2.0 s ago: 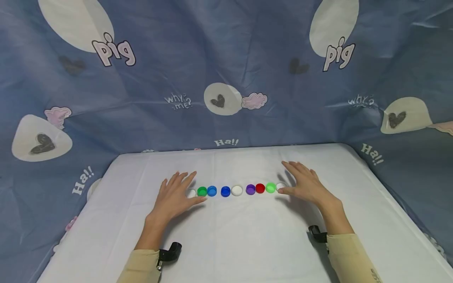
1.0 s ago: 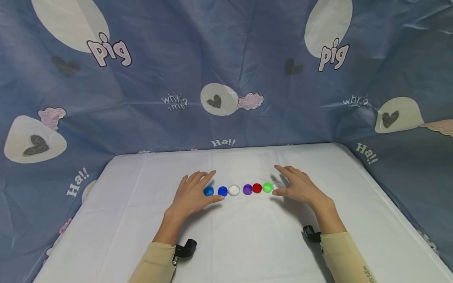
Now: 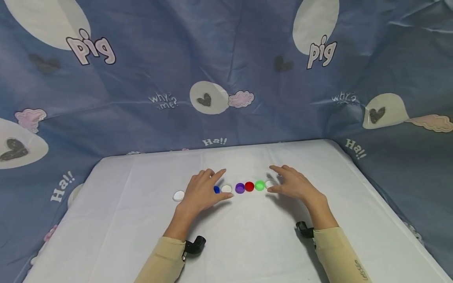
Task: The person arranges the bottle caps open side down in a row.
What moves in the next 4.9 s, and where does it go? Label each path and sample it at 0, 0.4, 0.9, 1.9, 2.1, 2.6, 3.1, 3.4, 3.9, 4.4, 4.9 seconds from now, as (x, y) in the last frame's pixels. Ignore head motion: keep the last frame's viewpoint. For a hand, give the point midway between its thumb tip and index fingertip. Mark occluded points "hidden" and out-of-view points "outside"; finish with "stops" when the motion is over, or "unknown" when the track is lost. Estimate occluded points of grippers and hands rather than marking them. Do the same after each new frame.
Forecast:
left hand: (224, 181) (233, 183) (242, 183) (259, 184) (260, 183) (265, 184) (264, 185) (264, 186) (264, 181) (264, 181) (265, 177)

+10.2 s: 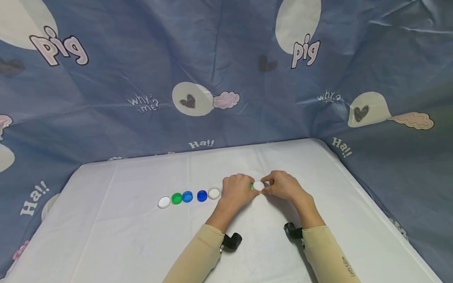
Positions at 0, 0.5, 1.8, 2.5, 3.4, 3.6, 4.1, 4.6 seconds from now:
light green bottle cap: (251, 186) (251, 186) (246, 187) (248, 182) (249, 180) (248, 174) (246, 171) (251, 173)
left hand: (252, 188) (247, 181) (240, 191) (243, 181) (245, 179) (243, 175) (241, 171) (245, 175)
right hand: (257, 186) (258, 182) (242, 188) (244, 182) (248, 178) (248, 174) (246, 172) (249, 174)

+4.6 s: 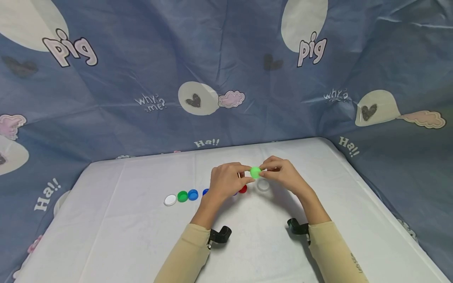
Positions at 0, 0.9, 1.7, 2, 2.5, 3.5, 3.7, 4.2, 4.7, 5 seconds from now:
light green bottle cap: (256, 172) (257, 178) (253, 176) (252, 177) (252, 179) (252, 184) stops
left hand: (250, 174) (253, 179) (249, 178) (249, 179) (248, 180) (247, 184) (246, 185) (247, 187) (245, 183) (241, 183)
right hand: (254, 173) (257, 177) (256, 174) (254, 178) (251, 180) (251, 185) (251, 186) (252, 186) (250, 184) (247, 183)

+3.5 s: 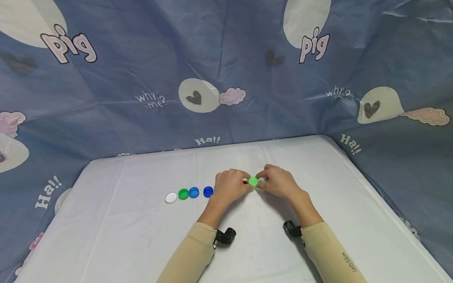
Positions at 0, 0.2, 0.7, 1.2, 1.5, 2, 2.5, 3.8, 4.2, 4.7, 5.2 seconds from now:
red bottle cap: (245, 182) (245, 182) (245, 182) (245, 182) (245, 182) (245, 182) (240, 185) (241, 174) (238, 175) (237, 174) (241, 177)
left hand: (248, 182) (247, 183) (248, 185) (246, 181) (242, 181) (236, 183) (236, 186) (238, 174) (237, 176) (236, 176) (237, 180)
right hand: (252, 183) (252, 184) (253, 184) (251, 182) (248, 181) (240, 184) (239, 188) (242, 176) stops

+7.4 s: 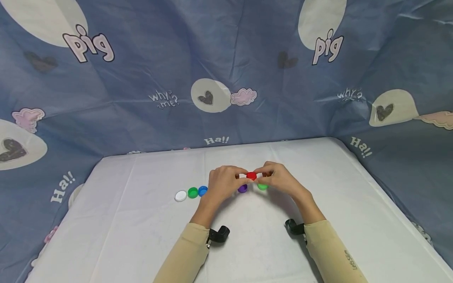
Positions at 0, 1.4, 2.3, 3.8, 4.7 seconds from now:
red bottle cap: (252, 176) (252, 185) stops
purple bottle cap: (243, 189) (243, 189) (243, 189) (238, 182) (238, 179)
left hand: (246, 177) (247, 187) (237, 185) (234, 183) (235, 179)
right hand: (250, 178) (250, 187) (243, 184) (235, 183) (237, 181)

